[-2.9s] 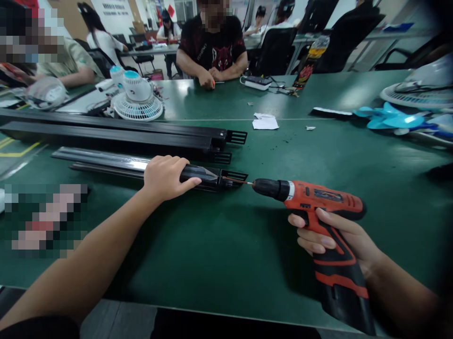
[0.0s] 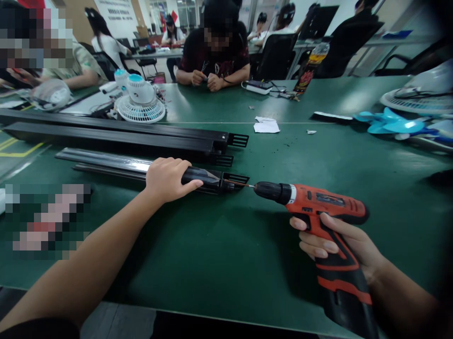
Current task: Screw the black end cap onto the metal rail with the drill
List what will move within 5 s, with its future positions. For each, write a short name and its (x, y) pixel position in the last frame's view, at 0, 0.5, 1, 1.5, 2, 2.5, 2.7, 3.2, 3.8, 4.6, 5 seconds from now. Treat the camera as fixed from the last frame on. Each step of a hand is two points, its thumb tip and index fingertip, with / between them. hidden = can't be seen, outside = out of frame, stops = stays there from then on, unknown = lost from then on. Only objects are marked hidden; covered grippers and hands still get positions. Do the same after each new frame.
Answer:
left hand: (204, 180)/(190, 170) (204, 180)/(190, 170) (203, 180)/(190, 169) (203, 181)/(190, 170) (203, 181)/(192, 165) (220, 187)/(220, 172) (220, 184)/(222, 173) (222, 185)/(223, 173) (223, 184)/(224, 173) (222, 184)/(223, 173) (223, 185)/(223, 179)

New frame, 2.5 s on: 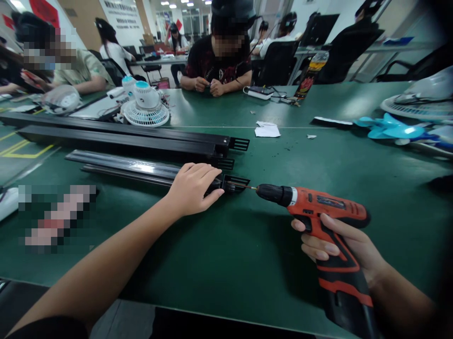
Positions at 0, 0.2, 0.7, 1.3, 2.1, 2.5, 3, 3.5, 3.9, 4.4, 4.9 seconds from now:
orange and black cordless drill: (323, 222) (323, 223) (323, 223) (321, 222) (320, 221) (320, 222) (326, 220) (328, 220) (332, 221) stops
left hand: (222, 189)/(222, 175) (221, 186)/(223, 175) (223, 187)/(224, 175) (224, 186)/(225, 176) (224, 186)/(225, 175) (225, 187)/(224, 181) (224, 187)/(223, 180) (206, 186)/(204, 171) (207, 183)/(202, 173) (206, 176)/(201, 180) (207, 174)/(195, 183)
right hand: (316, 216)/(301, 228) (316, 217)/(300, 229) (316, 216)/(300, 230) (314, 215)/(297, 230) (314, 214)/(299, 229) (313, 214)/(298, 229) (321, 215)/(305, 227) (322, 213)/(306, 223) stops

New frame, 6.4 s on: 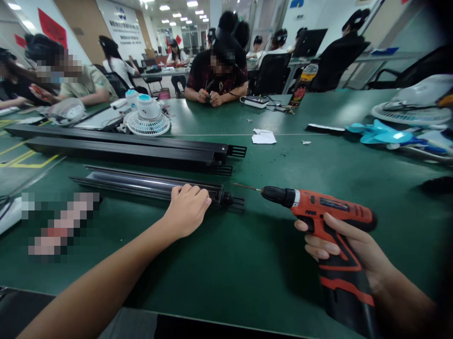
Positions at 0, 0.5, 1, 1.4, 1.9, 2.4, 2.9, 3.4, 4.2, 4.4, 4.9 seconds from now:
left hand: (206, 198)/(203, 206) (206, 196)/(202, 205) (210, 189)/(204, 199) (212, 184)/(204, 195) (214, 180)/(206, 192) (215, 179)/(205, 192) (217, 174)/(210, 188) (219, 176)/(214, 186) (200, 175)/(195, 178) stops

